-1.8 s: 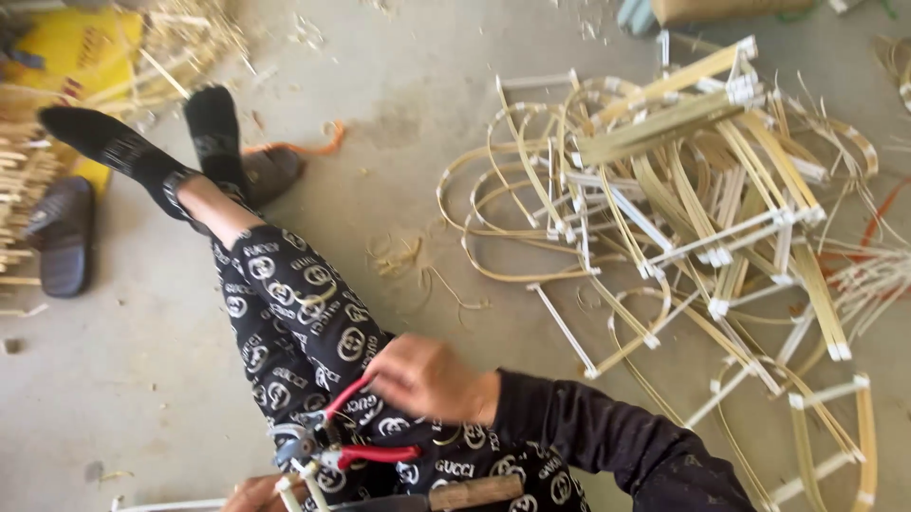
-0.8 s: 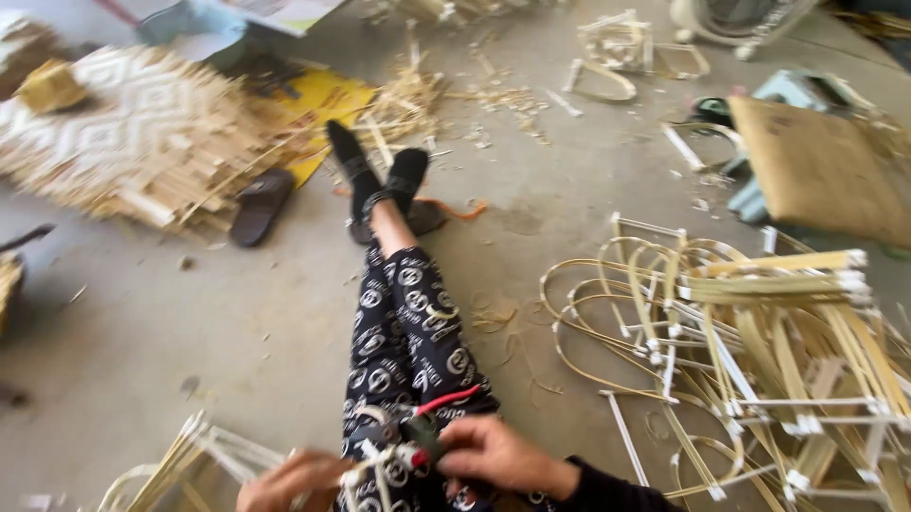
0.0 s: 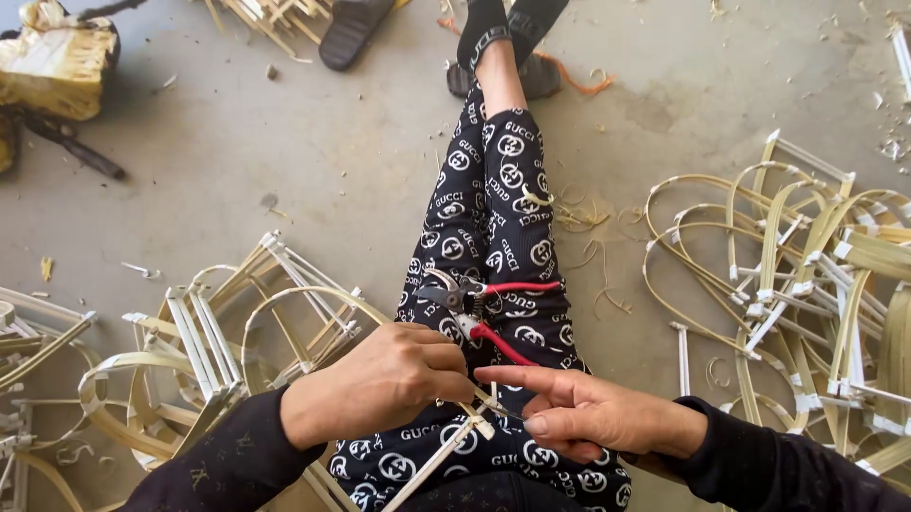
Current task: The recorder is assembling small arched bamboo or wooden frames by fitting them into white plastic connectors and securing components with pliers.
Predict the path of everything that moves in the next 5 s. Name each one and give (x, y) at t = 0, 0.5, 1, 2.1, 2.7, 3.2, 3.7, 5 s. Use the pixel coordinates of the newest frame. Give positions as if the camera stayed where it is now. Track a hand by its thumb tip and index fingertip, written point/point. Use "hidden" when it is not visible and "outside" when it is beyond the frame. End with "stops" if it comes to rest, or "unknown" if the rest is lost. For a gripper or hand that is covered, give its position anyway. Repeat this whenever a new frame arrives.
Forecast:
red-handled pruning shears: (473, 303) (473, 303) (473, 303) (505, 284) (536, 375) (526, 355) (498, 384) (478, 309)
knife with wooden handle: (515, 420) (524, 428) (578, 270) hidden (597, 340) (597, 340) (597, 340) (582, 354)
arched bamboo frame with white crossbars: (391, 356) (390, 375) (393, 381) (407, 408) (450, 419) (441, 420) (451, 434) (483, 375)
left hand: (441, 395)/(464, 394) (453, 415)/(467, 415) (432, 382)/(451, 369) (421, 342)/(441, 324) (454, 360)/(471, 349) (441, 364)/(456, 348) (453, 378)/(469, 365) (411, 281)/(433, 266)
right hand: (530, 428)/(483, 377) (520, 450)/(492, 412) (572, 298)/(573, 263) (515, 323)/(508, 268) (515, 392)/(510, 356) (517, 382)/(516, 329) (512, 418)/(498, 342) (586, 362)/(599, 351)

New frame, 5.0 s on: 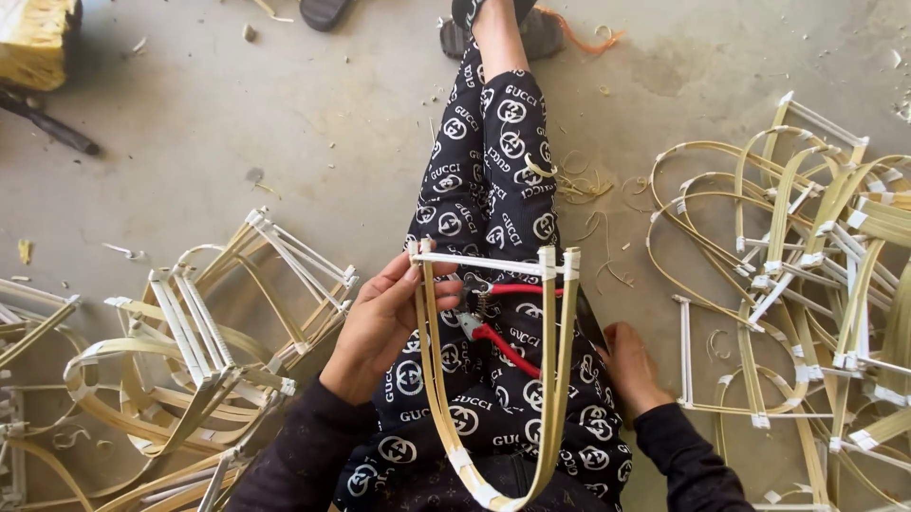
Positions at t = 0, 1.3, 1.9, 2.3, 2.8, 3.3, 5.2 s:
knife with wooden handle: (594, 333) (537, 321) (545, 453) (485, 406) (487, 398) (506, 412) hidden
arched bamboo frame with white crossbars: (491, 363) (513, 364) (502, 392) (466, 411) (475, 423) (456, 409) (403, 457)
left hand: (411, 265)/(435, 247) (460, 355)/(483, 352) (468, 385)/(486, 383) (430, 433)/(445, 431) (429, 424)/(441, 423) (423, 413)/(435, 409) (366, 463)/(388, 457)
right hand: (597, 338)/(609, 327) (509, 337)/(500, 319) (493, 409)/(487, 362) (469, 430)/(464, 405) (469, 412)/(458, 383) (459, 417)/(445, 396) (469, 421)/(462, 385)

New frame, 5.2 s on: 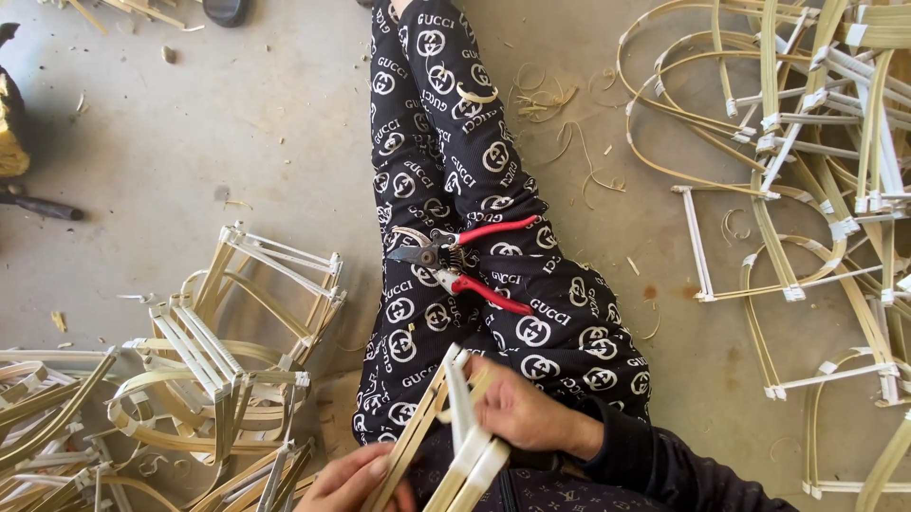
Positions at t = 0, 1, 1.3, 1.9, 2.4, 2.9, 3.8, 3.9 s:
arched bamboo frame with white crossbars: (444, 434) (431, 441) (362, 367) (400, 238) (472, 223) (501, 247) outside outside
arched bamboo frame with white crossbars: (263, 289) (263, 289) (263, 289) (263, 289) (263, 289) (263, 289) (254, 333) (250, 335)
left hand: (380, 466)/(404, 452) (403, 421)/(425, 423) (412, 392)/(435, 401) (289, 268)/(298, 238) (417, 329)/(388, 258) (448, 398)/(425, 307) (316, 346)/(319, 343) (311, 347)/(314, 343)
right hand: (460, 411)/(447, 376) (459, 429)/(454, 392) (484, 389)/(453, 350) (564, 207)/(588, 156) (522, 217)/(509, 191) (507, 244)/(493, 242) (701, 228)/(692, 216) (657, 241)/(649, 223)

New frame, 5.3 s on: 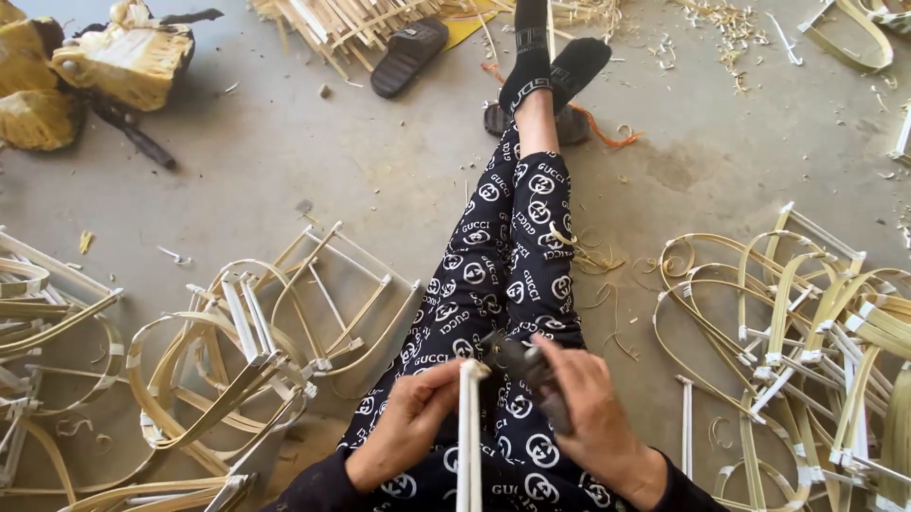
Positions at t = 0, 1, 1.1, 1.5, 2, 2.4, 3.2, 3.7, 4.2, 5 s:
red-handled pruning shears: (532, 373) (609, 367) (741, 374) (582, 381) (521, 403) (519, 406) (508, 381) (531, 375) stops
knife with wooden handle: hidden hidden (622, 395) (622, 395) (622, 395) (622, 395) (622, 395) (622, 395) (622, 395) (592, 358)
arched bamboo frame with white crossbars: (468, 434) (499, 426) (497, 425) (483, 427) (477, 440) (474, 444) (472, 354) (533, 347) (535, 338) (494, 240)
left hand: (462, 378)/(480, 357) (491, 380)/(507, 360) (486, 382)/(501, 360) (471, 376)/(487, 356) (476, 391)/(493, 379) (473, 396)/(492, 380) (378, 288)/(399, 268) (495, 367)/(484, 270) (515, 377)/(521, 356) (400, 296)/(409, 267)
right hand: (543, 386)/(544, 333) (585, 379)/(613, 319) (653, 368)/(703, 315) (568, 389)/(581, 323) (538, 433)/(528, 351) (532, 440)/(524, 357) (521, 427)/(520, 353) (569, 358)/(556, 333) (572, 350)/(557, 326) (584, 370)/(600, 355)

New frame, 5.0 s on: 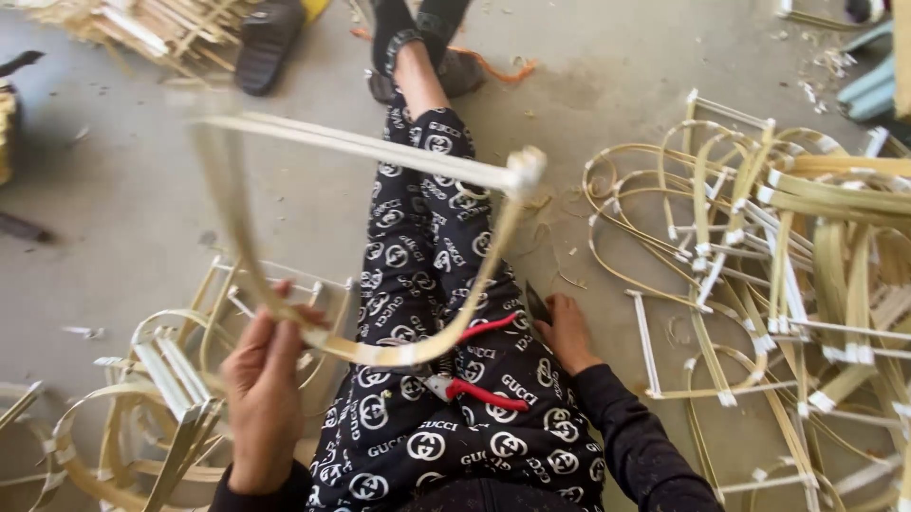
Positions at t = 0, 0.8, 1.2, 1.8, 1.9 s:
knife with wooden handle: (539, 307) (426, 398) (431, 396) stops
arched bamboo frame with white crossbars: (363, 235) (472, 315) (466, 324) (492, 319) (494, 320)
left hand: (287, 321)/(292, 286) (379, 322)/(422, 323) (400, 328)/(428, 358) (397, 330)/(426, 355) (400, 329)/(433, 345)
right hand: (536, 321)/(547, 302) (445, 401)/(417, 348) (454, 398)/(423, 348) (445, 390)/(422, 333) (445, 388)/(420, 340)

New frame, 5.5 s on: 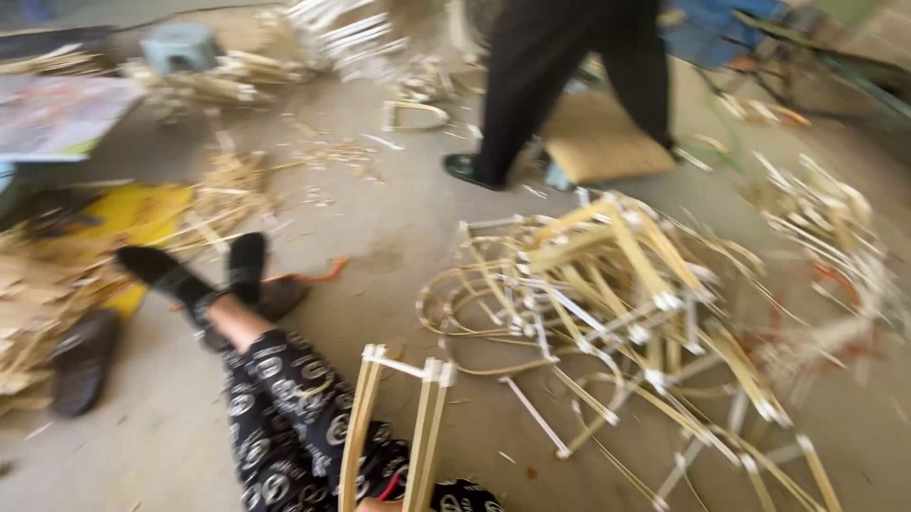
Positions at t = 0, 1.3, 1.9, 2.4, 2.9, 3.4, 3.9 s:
red-handled pruning shears: (390, 488) (390, 488) (390, 488) (390, 488) outside (450, 458) (482, 378)

